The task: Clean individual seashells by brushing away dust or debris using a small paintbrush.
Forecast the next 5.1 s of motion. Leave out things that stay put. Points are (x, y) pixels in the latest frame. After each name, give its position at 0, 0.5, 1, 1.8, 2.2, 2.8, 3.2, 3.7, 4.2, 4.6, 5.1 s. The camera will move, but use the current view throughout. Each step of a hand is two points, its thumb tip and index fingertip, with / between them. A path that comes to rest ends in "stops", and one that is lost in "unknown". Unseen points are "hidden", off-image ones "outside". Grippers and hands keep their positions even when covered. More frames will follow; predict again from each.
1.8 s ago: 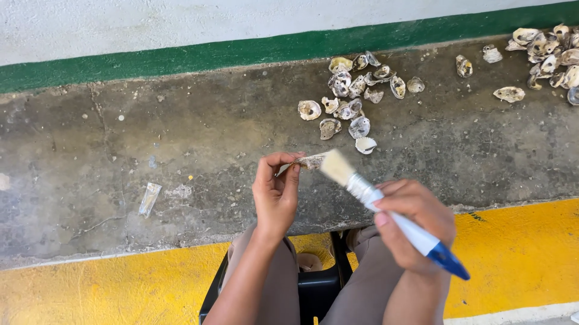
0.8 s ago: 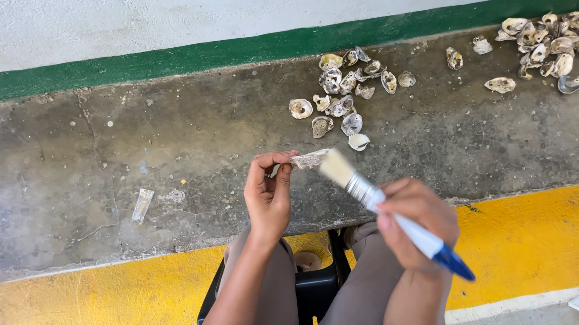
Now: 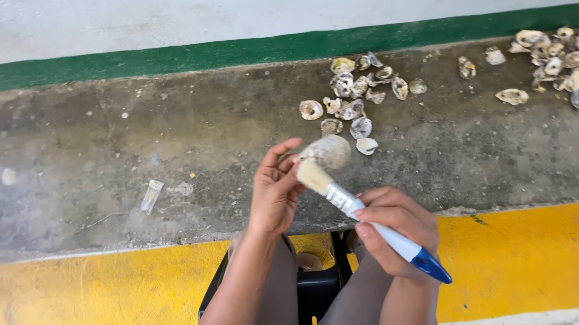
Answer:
blue and white paintbrush: (373, 220) (377, 224) (374, 225) (372, 210) (387, 199) (372, 216) (376, 214) (381, 213) (382, 208) (378, 211) (374, 196)
oval white oyster shell with dark marks: (326, 153) (323, 157) (312, 151) (311, 147) (320, 157) (328, 153) (322, 153) (322, 154) (327, 156) (329, 159) (321, 158)
left hand: (299, 161)/(299, 149) (298, 157)/(305, 150) (293, 156)/(304, 141) (290, 158)/(306, 164) (299, 164)/(309, 172) (303, 167)/(314, 173) (300, 168)/(309, 175) (300, 169)/(313, 175) (304, 170)/(314, 178) (303, 171)/(316, 181) (298, 170)/(308, 178)
right hand: (359, 225)/(361, 215) (369, 226)/(375, 215) (372, 229)/(373, 216) (366, 204)/(370, 191) (374, 197)/(380, 187) (357, 216)/(359, 205) (369, 211)/(374, 203) (368, 209)/(374, 200) (368, 204)/(376, 201) (363, 211)/(369, 202) (362, 195)/(368, 186)

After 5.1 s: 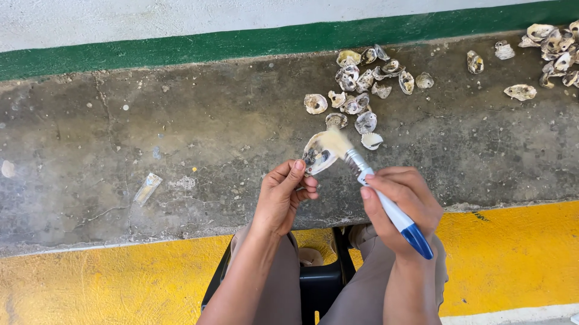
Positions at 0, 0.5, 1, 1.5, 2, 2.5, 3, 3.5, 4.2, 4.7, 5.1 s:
blue and white paintbrush: (375, 190) (386, 172) (427, 164) (418, 166) (413, 160) (382, 166) (351, 171) (349, 170) (338, 183) (339, 179) (333, 186)
oval white oyster shell with dark marks: (321, 152) (304, 148) (208, 172) stops
round cream oyster shell with dark spot: (316, 104) (316, 104) (316, 104) (316, 104) (325, 108) (323, 152) (322, 144) (318, 144) (306, 148) stops
left hand: (298, 163)/(308, 171) (285, 161)/(295, 166) (198, 181)/(198, 186) (285, 133)/(275, 111) (314, 124)/(311, 108) (309, 169)/(301, 157) (314, 172)/(306, 157) (317, 177)/(307, 156) stops
right hand: (363, 189)/(368, 180) (372, 174)/(377, 167) (432, 165)/(432, 161) (428, 164)/(427, 159) (419, 157)/(418, 152) (383, 166)/(390, 154) (347, 179)/(347, 171) (344, 180)/(344, 172) (335, 190)/(333, 183) (336, 184)/(336, 178) (331, 190)/(331, 183)

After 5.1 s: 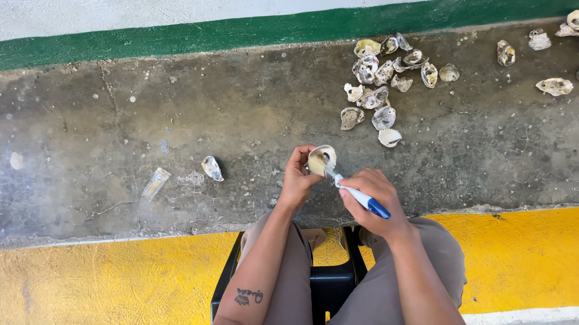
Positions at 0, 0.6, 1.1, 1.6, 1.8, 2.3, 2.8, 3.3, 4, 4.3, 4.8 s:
blue and white paintbrush: (347, 187) (367, 164) (367, 168) (366, 166) (388, 158) (392, 163) (391, 166) (394, 163) (392, 156) (376, 158) (395, 149)
round cream oyster shell with dark spot: (322, 160) (321, 152) (320, 154) (314, 162) (326, 162) (328, 162) (325, 160) (325, 159) (326, 167) (330, 172) (347, 158)
left hand: (328, 173)/(316, 150) (324, 169)/(317, 146) (322, 166)/(315, 145) (315, 164)/(317, 154) (317, 166)/(318, 156) (315, 166)/(321, 159) (313, 165)/(309, 154) (313, 164)/(312, 155) (318, 170)/(314, 163) (320, 173)/(317, 166) (326, 172)/(335, 164)
right hand: (345, 190)/(346, 183) (360, 175)/(361, 165) (359, 175)/(364, 165) (366, 166)/(368, 163) (381, 158)/(385, 155) (385, 160)/(388, 159) (383, 164)/(387, 163) (385, 161)/(389, 160) (387, 153)/(392, 151) (366, 151)/(361, 151) (365, 158)/(381, 150)

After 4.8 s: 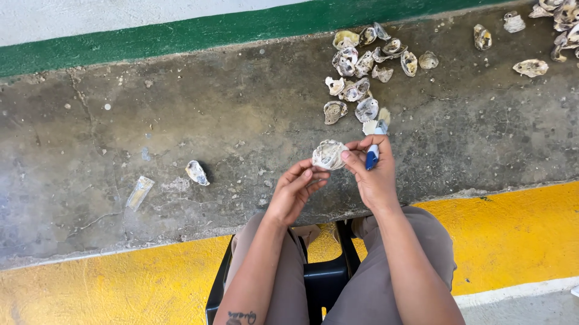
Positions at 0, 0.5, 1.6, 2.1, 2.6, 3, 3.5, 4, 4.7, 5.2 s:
blue and white paintbrush: (376, 143) (389, 154) (352, 157) (363, 159) (352, 166) (357, 165) (359, 165) (361, 166) (362, 163) (353, 167)
round cream oyster shell with dark spot: (329, 155) (303, 147) (305, 153) (310, 154) (314, 160) (313, 162) (314, 163) (312, 163) (300, 158) (301, 158)
left hand: (310, 171)/(318, 161) (292, 160)/(295, 155) (294, 165)/(298, 159) (297, 165)/(300, 159) (297, 167)/(302, 162) (297, 167)/(303, 164) (298, 168)/(303, 166) (297, 166)/(302, 164) (284, 161)/(290, 164) (287, 162)/(290, 160)
right hand: (347, 153)/(363, 144) (418, 155)/(394, 135) (358, 157)/(354, 152) (378, 159)/(372, 155) (359, 165)/(355, 162) (374, 161)/(369, 157) (380, 153)/(371, 156) (389, 158)/(379, 160) (365, 167)/(361, 163) (352, 171)/(351, 167)

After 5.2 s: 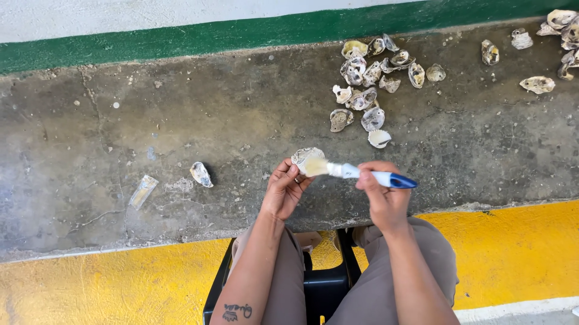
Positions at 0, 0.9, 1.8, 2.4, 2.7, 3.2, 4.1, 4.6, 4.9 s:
blue and white paintbrush: (360, 173) (386, 177) (379, 167) (380, 171) (378, 161) (378, 160) (386, 158) (387, 161) (368, 178)
round cream oyster shell with dark spot: (308, 162) (328, 162) (324, 165) (325, 166) (326, 167) (327, 165) (323, 162) stops
left hand: (294, 165)/(297, 163) (317, 173)/(315, 164) (313, 177)/(312, 168) (314, 177)/(314, 167) (314, 177)/(314, 167) (314, 175)/(314, 165) (313, 173)/(310, 164) (309, 172)/(305, 164) (311, 173)/(305, 147)
right hand: (360, 177)/(358, 173) (388, 173)/(391, 171) (374, 167)/(375, 163) (387, 168)/(384, 166) (377, 163)/(375, 159) (377, 163)/(376, 157) (381, 157)/(381, 156) (379, 165)/(384, 161) (367, 177)/(366, 178)

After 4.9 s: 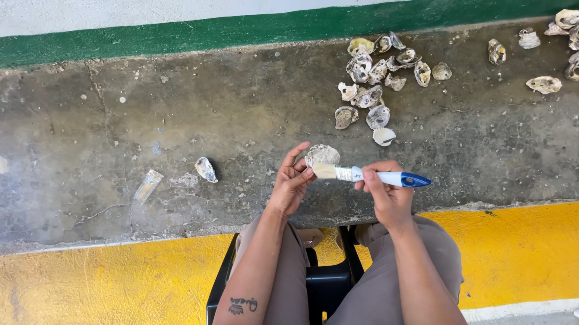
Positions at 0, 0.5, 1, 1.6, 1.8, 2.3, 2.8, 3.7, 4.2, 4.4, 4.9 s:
blue and white paintbrush: (371, 176) (371, 179) (357, 180) (354, 186) (349, 177) (350, 178) (355, 167) (348, 166) (356, 172) (357, 181) (366, 177)
left hand: (313, 170)/(307, 144) (305, 166)/(303, 149) (300, 160)/(309, 158) (299, 161)/(307, 152) stops
right hand: (370, 175)/(368, 176) (374, 179)/(372, 177) (356, 184)/(353, 181) (352, 189)/(349, 185) (343, 185)/(342, 180) (344, 181)/(345, 173) (347, 175)/(349, 167) (342, 179)/(343, 169) (347, 180)/(351, 170) (360, 183)/(357, 174) (366, 177)/(365, 170)

